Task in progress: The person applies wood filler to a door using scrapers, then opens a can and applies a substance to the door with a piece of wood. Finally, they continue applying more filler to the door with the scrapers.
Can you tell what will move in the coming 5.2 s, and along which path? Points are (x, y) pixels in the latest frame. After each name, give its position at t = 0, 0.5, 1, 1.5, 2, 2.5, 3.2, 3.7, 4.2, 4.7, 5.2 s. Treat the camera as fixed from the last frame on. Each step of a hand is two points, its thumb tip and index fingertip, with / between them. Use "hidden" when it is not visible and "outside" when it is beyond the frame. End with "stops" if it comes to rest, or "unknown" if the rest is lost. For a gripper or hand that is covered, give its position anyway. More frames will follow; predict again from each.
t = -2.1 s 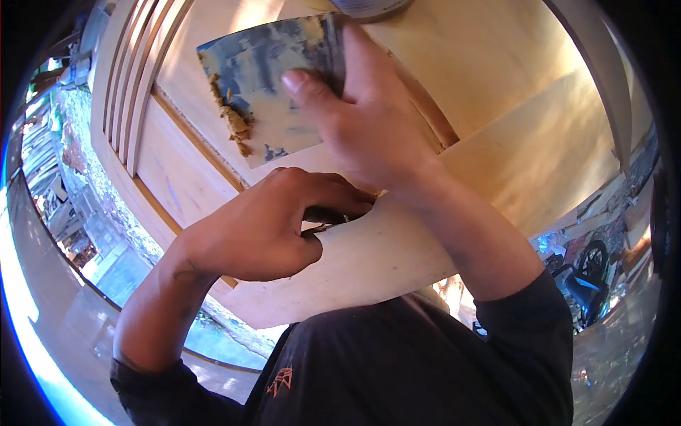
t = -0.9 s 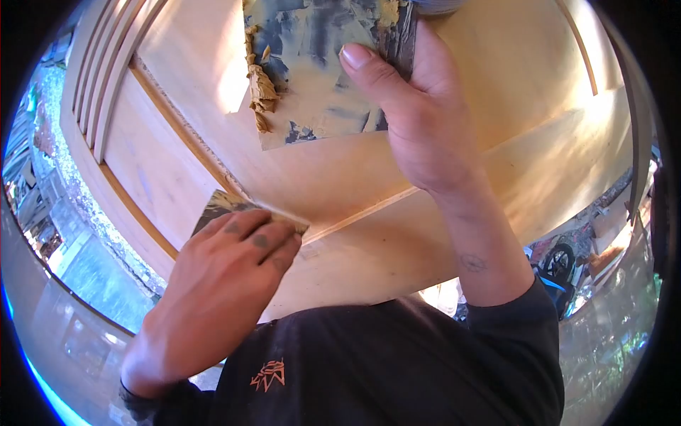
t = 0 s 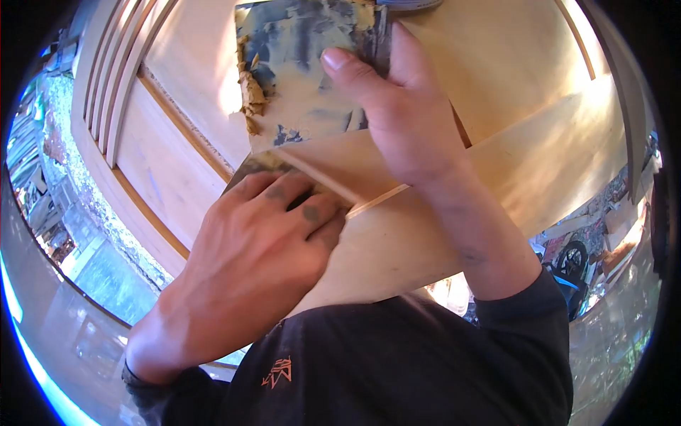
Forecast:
small dark scraper: (275, 173) (229, 213) (207, 246) (208, 235) (214, 254) (215, 250) (214, 243) (223, 252) (344, 187) (394, 233) (379, 213)
wide filler-smeared scraper: (309, 69) (320, 79) (347, 88) (537, 179) (524, 201) (513, 198) (527, 198) (523, 216) (528, 236) (519, 242) (509, 243)
left hand: (314, 243)/(333, 214) (252, 264)/(267, 247) (193, 277)/(199, 242) (196, 257)/(200, 231) (216, 281)/(212, 256) (214, 279)/(211, 253) (215, 265)/(220, 247) (210, 277)/(229, 247) (329, 252)/(382, 184) (378, 262)/(420, 197) (355, 238)/(403, 197)
right hand: (329, 53)/(323, 31) (347, 50)/(333, 29) (354, 69)/(359, 34) (547, 127)/(511, 127) (540, 138)/(508, 136) (526, 128)/(501, 134) (539, 137)/(517, 138) (535, 193)/(523, 148) (545, 218)/(540, 182) (539, 238)/(538, 200) (529, 245)/(531, 210)

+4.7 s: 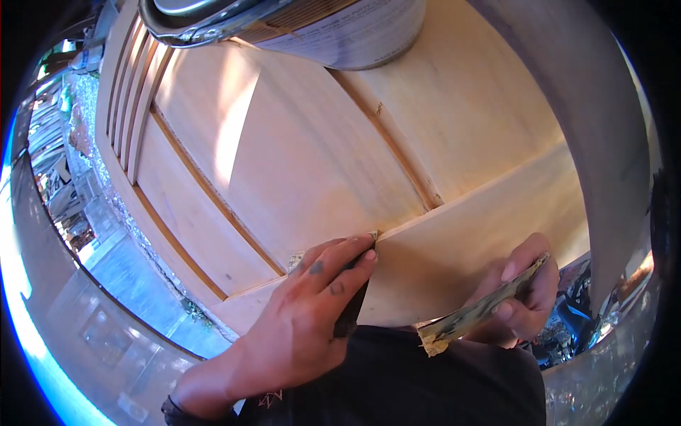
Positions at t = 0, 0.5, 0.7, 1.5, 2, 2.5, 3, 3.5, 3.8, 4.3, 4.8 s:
small dark scraper: (351, 288) (333, 272) (332, 258) (298, 187) (275, 174) (257, 243) (230, 325) (208, 325) (216, 354) (205, 352) (207, 335)
wide filler-smeared scraper: (481, 307) (467, 308) (469, 306) (479, 310) (485, 303) (490, 306) (428, 270) (238, 382) (258, 377) (272, 360) (199, 327)
left hand: (337, 309)/(378, 258) (308, 293)/(359, 257) (296, 270)/(366, 249) (328, 274)/(350, 259) (302, 268)/(314, 253) (242, 282)/(274, 257) (228, 342)/(227, 306) (225, 330)/(210, 341) (228, 352)/(214, 367) (196, 348)/(200, 340) (201, 335)/(202, 317)
right hand: (503, 305)/(513, 263) (490, 312)/(499, 275) (480, 309)/(490, 272) (500, 312)/(509, 254) (503, 304)/(513, 248) (510, 296)/(525, 250) (447, 296)/(465, 220) (234, 396)/(215, 359) (263, 398)/(256, 367) (280, 385)/(285, 365) (210, 347)/(208, 336)

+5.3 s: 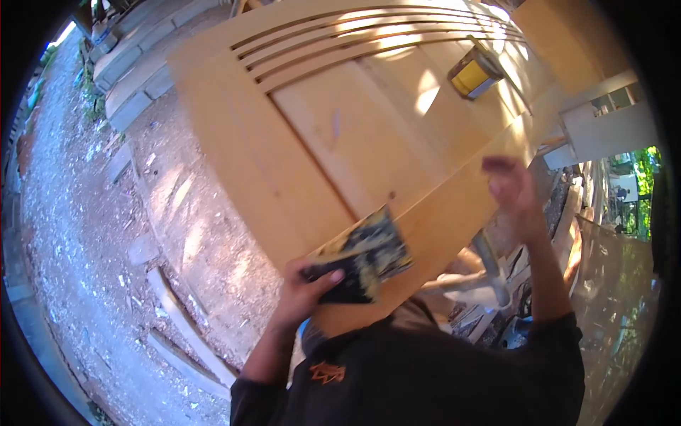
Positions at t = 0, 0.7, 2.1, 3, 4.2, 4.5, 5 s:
small dark scraper: (343, 280) (332, 263) (334, 269) (341, 271) (352, 270) (409, 261) (358, 254)
wide filler-smeared scraper: (372, 243) (318, 225) (329, 226) (339, 224) (349, 217) (423, 209) (470, 185)
yellow one-liter can: (475, 73) (473, 75) (402, 162) (400, 143) stops
round metal can lid: (488, 61) (483, 59) (400, 138) (400, 145) (471, 142) stops
flat wooden stick: (503, 72) (484, 50) (432, 137) (413, 131) (479, 148) (480, 154) (480, 154)
left hand: (342, 273)/(342, 267) (320, 261)/(302, 250) (321, 269)/(306, 249) (330, 269)/(323, 249) (337, 266)/(333, 252) (401, 253)/(397, 248) (352, 283)/(356, 252)
right hand: (492, 182)/(493, 157) (478, 75)/(489, 52) (408, 182)/(404, 106) (417, 171)/(410, 120) (471, 148)/(490, 120) (455, 222)/(434, 208) (488, 187)/(478, 173)

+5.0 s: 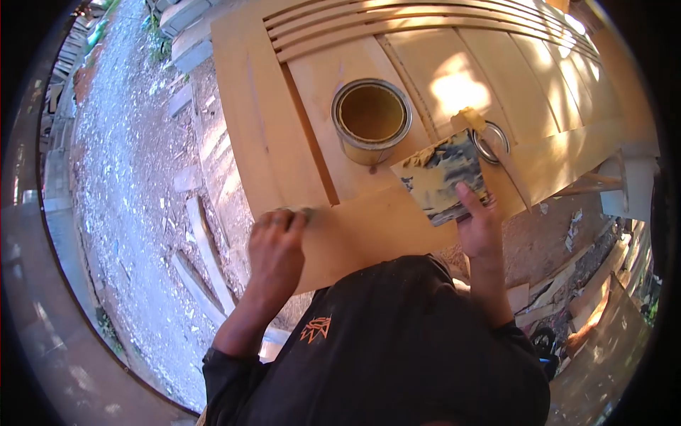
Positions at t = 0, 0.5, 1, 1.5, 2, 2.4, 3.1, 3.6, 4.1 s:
small dark scraper: (303, 214) (353, 198) (345, 170) (355, 140) (376, 95) (348, 92) (276, 101) (359, 215) (429, 241)
wide filler-smeared scraper: (442, 178) (456, 155) (446, 140) (425, 149) (424, 179) (429, 197) (431, 197) (431, 204) (478, 234)
left hand: (290, 237)/(301, 211) (353, 252)/(380, 217) (367, 223)/(387, 182) (377, 187)/(397, 144) (343, 124)/(384, 96) (351, 80)/(353, 61) (273, 88)/(269, 74) (338, 210)/(338, 191) (403, 248)/(399, 245)
right hand: (462, 186)/(457, 167) (481, 149)/(472, 136) (462, 129)/(449, 125) (436, 135)/(426, 135) (435, 165)/(427, 167) (440, 184)/(430, 188) (447, 186)/(440, 177) (451, 207)/(435, 191) (469, 254)/(469, 232)

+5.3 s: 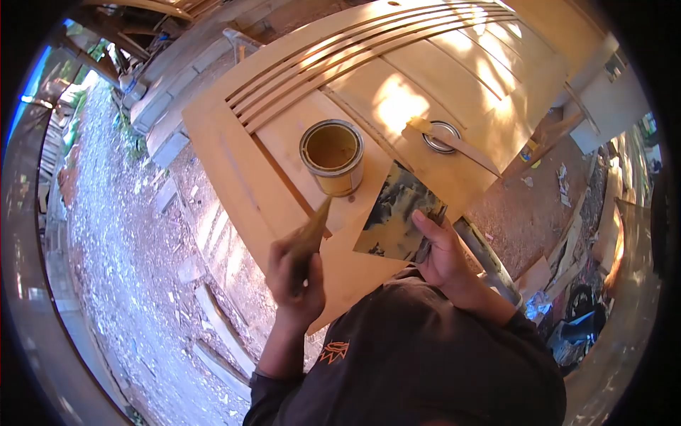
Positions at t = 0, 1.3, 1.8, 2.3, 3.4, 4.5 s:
small dark scraper: (309, 243) (313, 291) (291, 269) (292, 266) (251, 261) (238, 278)
wide filler-smeared scraper: (399, 215) (338, 250) (342, 245) (343, 248) (343, 261) (338, 268)
left hand: (316, 256)/(306, 233) (314, 299)/(310, 285) (301, 288)/(293, 267) (298, 281)/(287, 256) (265, 272)/(248, 249) (241, 287)/(231, 266)
right hand: (417, 211)/(405, 195) (341, 250)/(330, 230) (349, 248)/(342, 221) (348, 242)/(338, 218) (347, 250)/(337, 225) (342, 265)/(334, 254)

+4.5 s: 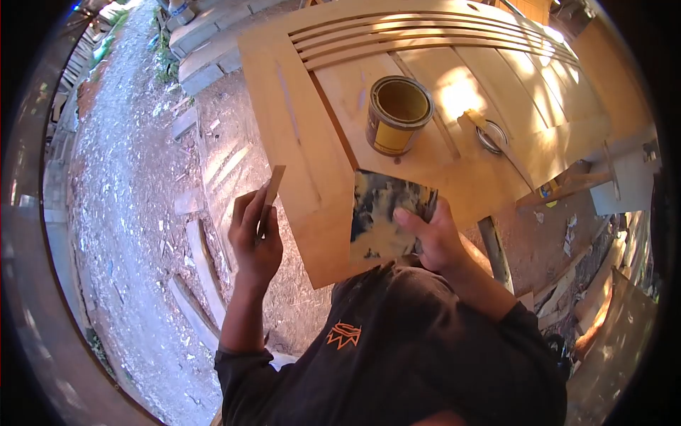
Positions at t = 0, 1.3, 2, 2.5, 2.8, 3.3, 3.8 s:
small dark scraper: (270, 199) (260, 188) (295, 213) (301, 198) (305, 192) (336, 226) hidden
wide filler-smeared scraper: (392, 215) (391, 191) (378, 202) (375, 213) (387, 206) (416, 195) (298, 209)
left hand: (268, 211)/(270, 181) (256, 214)/(256, 183) (290, 214)/(284, 189) (299, 196)/(295, 168) (300, 194)/(298, 165) (323, 270)/(333, 237) (313, 247)/(305, 223)
right hand: (399, 212)/(390, 199) (410, 176)/(393, 168) (390, 174)/(372, 171) (392, 178)/(375, 177) (403, 179)/(387, 173) (438, 179)/(419, 173) (332, 222)/(312, 217)

